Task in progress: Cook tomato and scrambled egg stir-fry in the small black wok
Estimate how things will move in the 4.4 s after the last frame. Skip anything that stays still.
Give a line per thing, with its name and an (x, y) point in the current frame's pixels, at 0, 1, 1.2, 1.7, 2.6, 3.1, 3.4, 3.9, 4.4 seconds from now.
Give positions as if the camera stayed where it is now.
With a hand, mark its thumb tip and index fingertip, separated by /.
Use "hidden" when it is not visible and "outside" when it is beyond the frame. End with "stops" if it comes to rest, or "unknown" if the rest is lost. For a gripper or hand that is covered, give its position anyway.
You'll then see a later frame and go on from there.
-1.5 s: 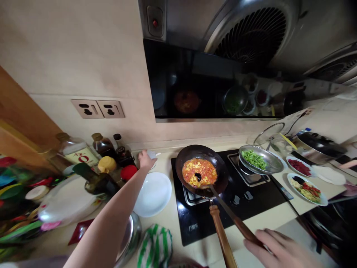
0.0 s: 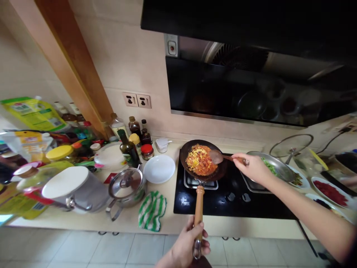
metal spatula with wooden handle: (227, 158) (224, 180) (229, 156) (217, 156) (236, 154) (211, 158) (218, 174) (233, 159) (220, 156)
left hand: (204, 220)/(200, 222) (198, 220)/(195, 219) (197, 221)/(194, 219) (198, 220)/(196, 218) (193, 222)/(196, 222) (155, 210)/(156, 211) (169, 234)/(169, 227) (206, 260)/(203, 251) (208, 248)/(204, 240)
right hand: (233, 160)/(230, 160) (244, 191)/(239, 196) (239, 162)/(233, 161) (226, 162)/(221, 160) (240, 154)/(238, 153) (216, 168)/(212, 165) (241, 196)/(232, 192) (242, 162)/(237, 160) (227, 159)/(223, 158)

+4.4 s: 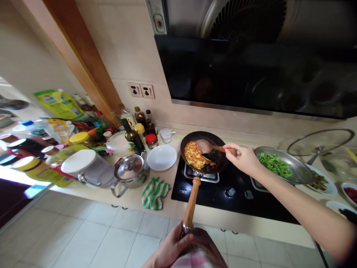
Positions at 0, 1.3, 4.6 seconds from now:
metal spatula with wooden handle: (218, 148) (227, 177) (221, 144)
left hand: (194, 235)/(194, 228) (193, 234)/(192, 232) (197, 245)/(196, 244)
right hand: (224, 152)/(221, 150) (248, 192)/(239, 193) (229, 139)/(226, 140)

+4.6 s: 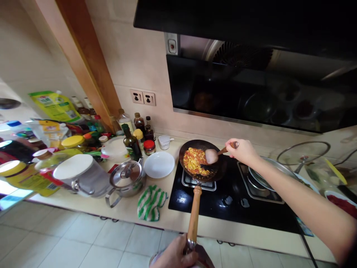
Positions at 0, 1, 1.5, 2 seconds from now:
metal spatula with wooden handle: (221, 152) (222, 186) (230, 158) (226, 154)
right hand: (228, 148)/(225, 149) (242, 209)/(232, 208) (233, 148)/(231, 151) (233, 150)/(230, 152)

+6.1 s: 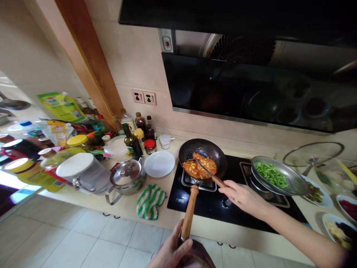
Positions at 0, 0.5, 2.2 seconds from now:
right hand: (229, 195)/(219, 194) (226, 176)/(222, 177) (223, 186)/(217, 188)

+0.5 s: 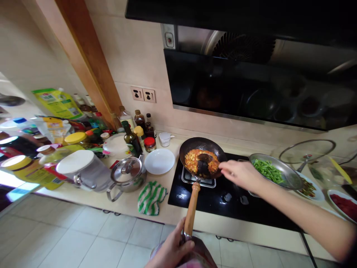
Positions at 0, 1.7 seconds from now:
metal spatula with wooden handle: (215, 165) (214, 174)
right hand: (226, 172)/(222, 172) (223, 180)/(218, 182)

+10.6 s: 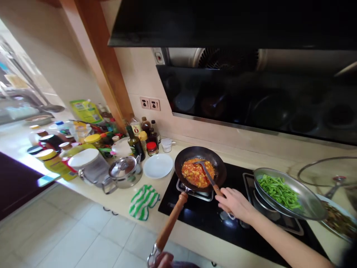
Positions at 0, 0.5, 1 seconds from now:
metal spatula with wooden handle: (212, 182) (201, 197) (217, 163)
right hand: (223, 199)/(217, 199) (209, 221)/(206, 226) (226, 161)/(226, 163)

